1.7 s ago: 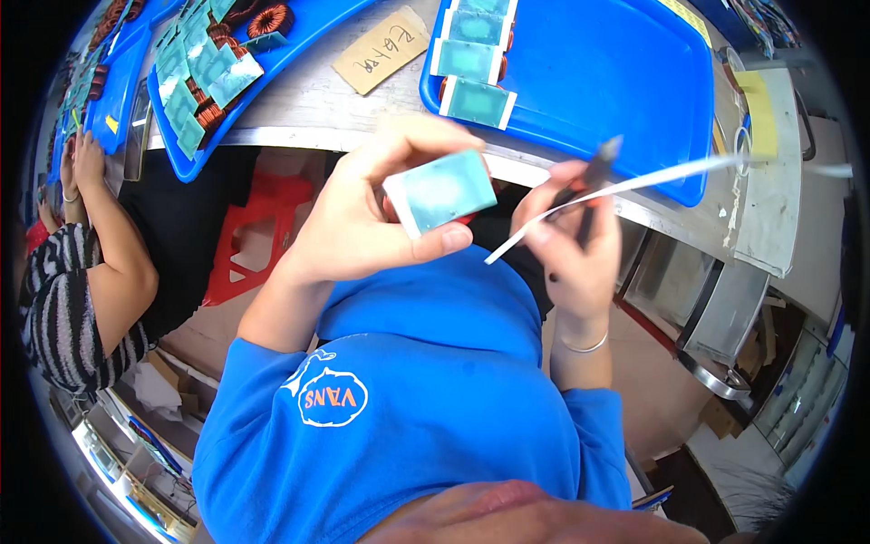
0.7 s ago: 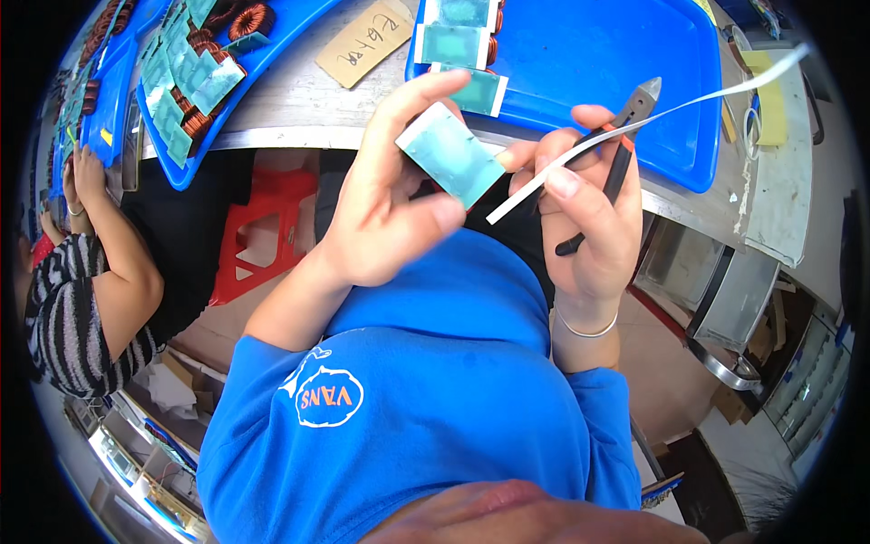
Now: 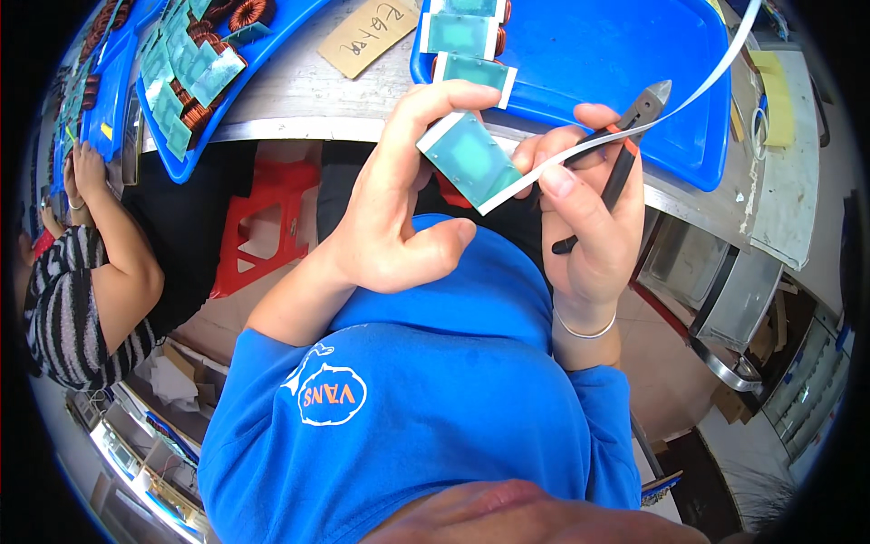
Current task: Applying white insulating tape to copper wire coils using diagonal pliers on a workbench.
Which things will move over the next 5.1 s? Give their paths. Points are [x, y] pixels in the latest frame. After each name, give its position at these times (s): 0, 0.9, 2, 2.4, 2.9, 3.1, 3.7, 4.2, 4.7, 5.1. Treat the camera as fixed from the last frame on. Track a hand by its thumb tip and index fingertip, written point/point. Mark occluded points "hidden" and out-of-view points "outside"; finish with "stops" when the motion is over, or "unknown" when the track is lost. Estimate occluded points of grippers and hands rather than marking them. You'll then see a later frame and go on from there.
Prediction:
copper coil on green board: [469, 160] [464, 162] [400, 139] [395, 146] [404, 156] [411, 161] [576, 102] [539, 92] stops
black and orange diagonal pliers: [623, 131] [616, 136] [507, 204] [500, 210] [503, 208] [527, 196] [705, 104] [623, 80] [531, 203] [704, 216]
white insulating tape strip: [670, 106] [666, 107] [587, 92] [594, 91] [571, 91] [617, 91] outside outside [580, 32] [716, 99]
left hand: [461, 233]/[476, 86] [470, 228]/[478, 93] [431, 174]/[414, 86] [431, 183]/[412, 102] [437, 184]/[423, 115] [446, 191]/[434, 122] [509, 134]/[556, 35] [450, 120]/[477, 66] [450, 151]/[452, 147] [370, 92]/[398, 34]

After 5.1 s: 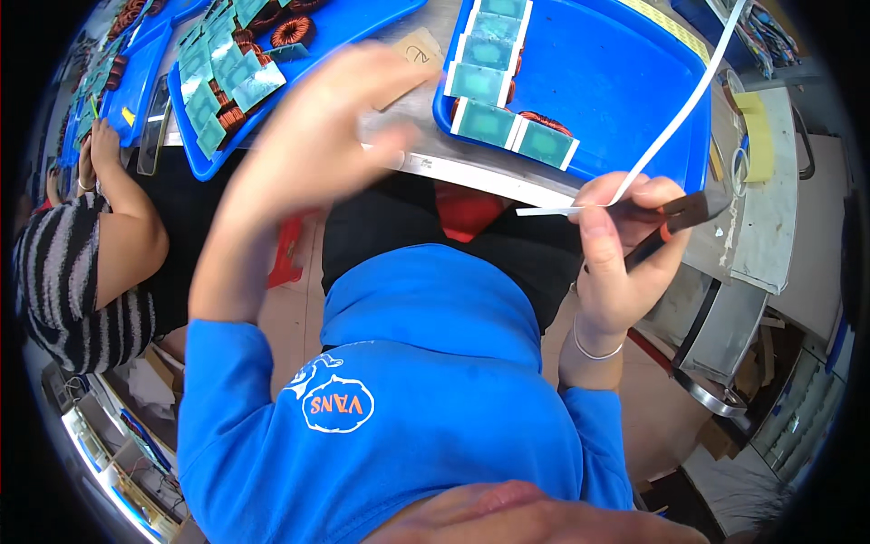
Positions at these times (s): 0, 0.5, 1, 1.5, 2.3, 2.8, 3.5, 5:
copper coil on green board: [291, 38] [299, 13] [453, 139] [435, 144] [437, 152] [441, 153] [426, 146] [382, 161]
black and orange diagonal pliers: [666, 222] [658, 221] [638, 169] [604, 145] [590, 149] [592, 155] [580, 165] [484, 220]
white insulating tape strip: [672, 125] [662, 114] [591, 112] [554, 105] [562, 101] [567, 102] [586, 119] [556, 111]
left hand: [392, 121]/[419, 74] [310, 25]/outside [370, 94]/[471, 91] [474, 203]/[445, 81] [435, 232]/[451, 98] [452, 223]/[456, 98] [437, 203]/[434, 89] [420, 188]/[431, 154]
right hand: [577, 215]/[629, 192] [581, 218]/[628, 194] [577, 203]/[607, 146] [545, 177]/[570, 120] [510, 181]/[554, 123] [512, 180]/[557, 123] [518, 186]/[563, 134] [481, 242]/[473, 189]

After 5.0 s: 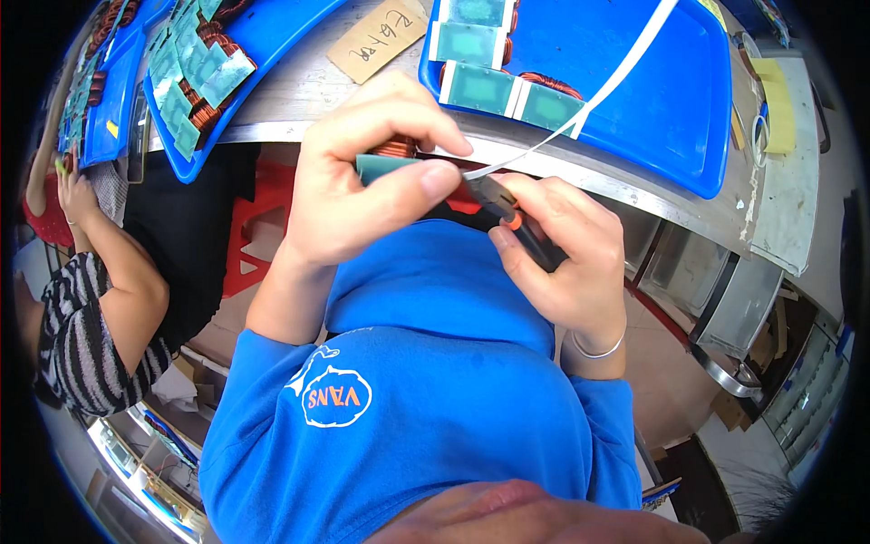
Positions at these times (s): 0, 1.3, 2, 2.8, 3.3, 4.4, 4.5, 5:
copper coil on green board: [391, 165] [451, 195] [439, 197] [440, 198] [445, 200] [445, 199] [444, 200] [452, 205]
black and orange diagonal pliers: [510, 215] [631, 178] [657, 184] [653, 188] [659, 185] [664, 179] [658, 178] [664, 200]
white insulating tape strip: [598, 98] [634, 100] [636, 95] [639, 99] [653, 103] [656, 102] [664, 101] [667, 112]
left hand: [439, 190]/[449, 145] [507, 206]/[508, 197] [487, 188]/[488, 182] [487, 188]/[490, 185] [497, 190]/[498, 186] [495, 190]/[496, 186] [496, 190]/[497, 187] [507, 197]/[505, 196]
right hand: [506, 237]/[497, 181] [532, 201]/[591, 149] [566, 198]/[621, 158] [565, 202]/[603, 162] [580, 212]/[617, 163] [577, 209]/[623, 159] [570, 209]/[617, 160] [573, 208]/[624, 181]

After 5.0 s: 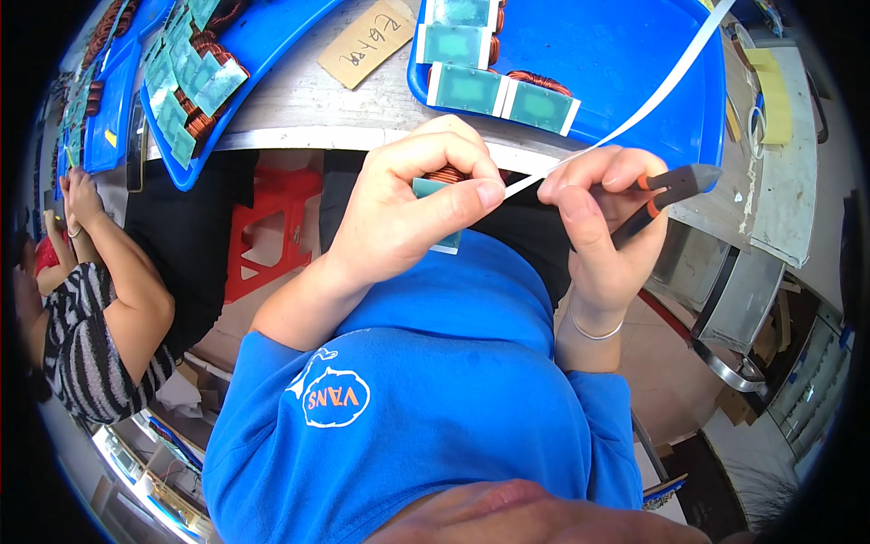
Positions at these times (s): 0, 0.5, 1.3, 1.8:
copper coil on green board: [439, 204] [470, 186] [478, 164] [475, 176]
black and orange diagonal pliers: [652, 192] [700, 187] [665, 157] [657, 156]
white insulating tape strip: [652, 102] [698, 113] [621, 119] [613, 117]
left hand: [494, 194]/[492, 193] [507, 270]/[493, 107] [473, 190]/[460, 68] [460, 250]/[487, 106]
right hand: [560, 203]/[611, 173] [605, 187]/[663, 162] [585, 190]/[618, 138] [572, 188]/[607, 132]

